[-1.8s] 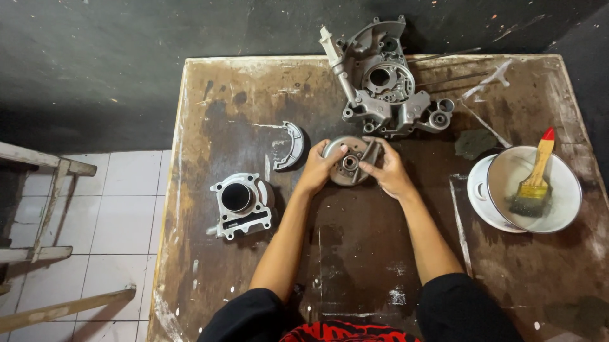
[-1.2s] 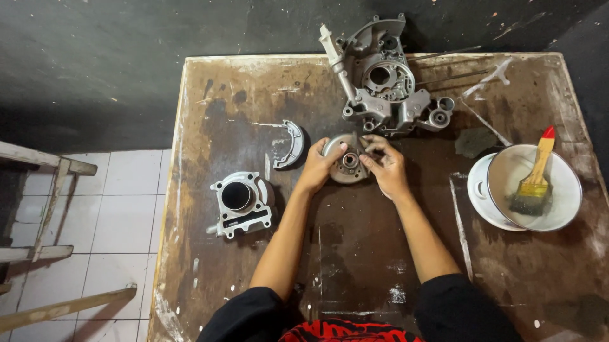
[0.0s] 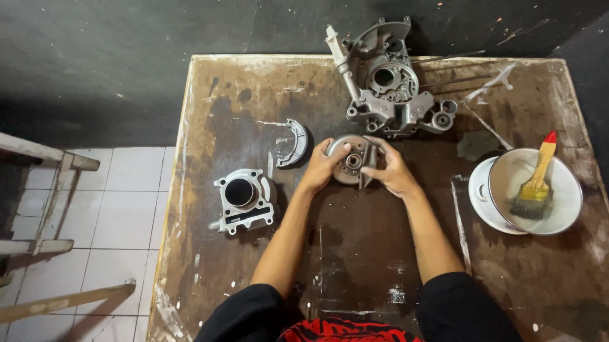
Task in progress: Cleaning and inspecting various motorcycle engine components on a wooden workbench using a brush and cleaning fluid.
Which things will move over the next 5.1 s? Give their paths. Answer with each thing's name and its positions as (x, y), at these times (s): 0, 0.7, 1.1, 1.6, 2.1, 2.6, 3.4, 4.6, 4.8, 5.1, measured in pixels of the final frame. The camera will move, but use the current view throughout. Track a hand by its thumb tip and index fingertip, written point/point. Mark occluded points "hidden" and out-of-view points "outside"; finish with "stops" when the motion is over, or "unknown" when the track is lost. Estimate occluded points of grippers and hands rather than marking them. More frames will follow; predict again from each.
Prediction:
folded gray sandpaper piece: (367, 164) (370, 161) (372, 156) (372, 151) (381, 159) (505, 181) (557, 171) (411, 154) (356, 166) (350, 173)
left hand: (348, 147)/(347, 145) (344, 143)/(345, 147) (345, 145)/(345, 149) (345, 144)/(345, 146) (342, 142)/(344, 141) (342, 142)/(343, 142) (340, 142)/(342, 141) (341, 137)/(349, 141) (328, 131)/(353, 139) (331, 133)/(353, 138)
right hand: (363, 165)/(365, 139) (364, 167)/(372, 138) (365, 156)/(388, 139) (366, 163)/(371, 155) (376, 153)/(380, 151) (501, 198)/(509, 187) (530, 171)/(544, 172) (411, 156)/(411, 141) (357, 175)/(355, 149) (343, 185)/(352, 155)

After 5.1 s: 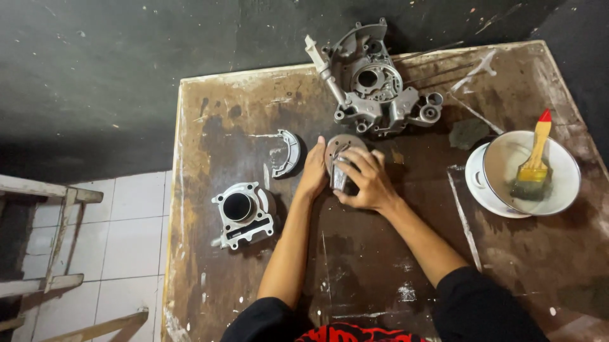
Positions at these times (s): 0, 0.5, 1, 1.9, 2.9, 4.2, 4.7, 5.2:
folded gray sandpaper piece: (341, 175) (341, 162) (344, 154) (354, 147) (338, 166) (343, 160) (345, 147) (346, 148)
right hand: (335, 187)/(340, 158) (329, 181)/(342, 151) (333, 178)/(340, 150) (341, 170)/(343, 152) (329, 187)/(337, 159) (337, 187)/(341, 161) stops

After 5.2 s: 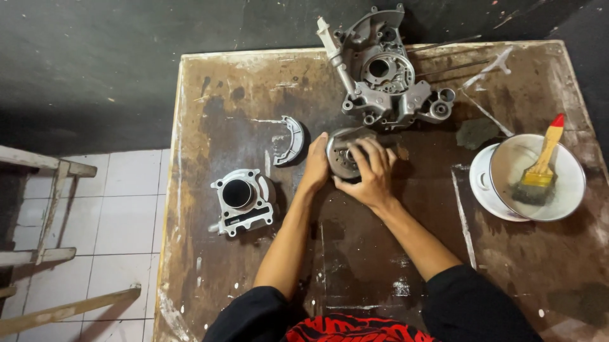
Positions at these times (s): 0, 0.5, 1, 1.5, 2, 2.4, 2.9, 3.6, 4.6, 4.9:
folded gray sandpaper piece: (352, 139) (366, 132) (348, 150) (353, 138) (349, 147) (346, 153) (369, 138) (359, 137) (353, 151) (351, 149)
right hand: (338, 176)/(353, 143) (338, 175)/(357, 140) (337, 177)/(343, 152) (338, 177)/(347, 146) (337, 178)/(346, 152) (336, 178)/(342, 155) (335, 175)/(353, 141) (336, 177)/(353, 145) stops

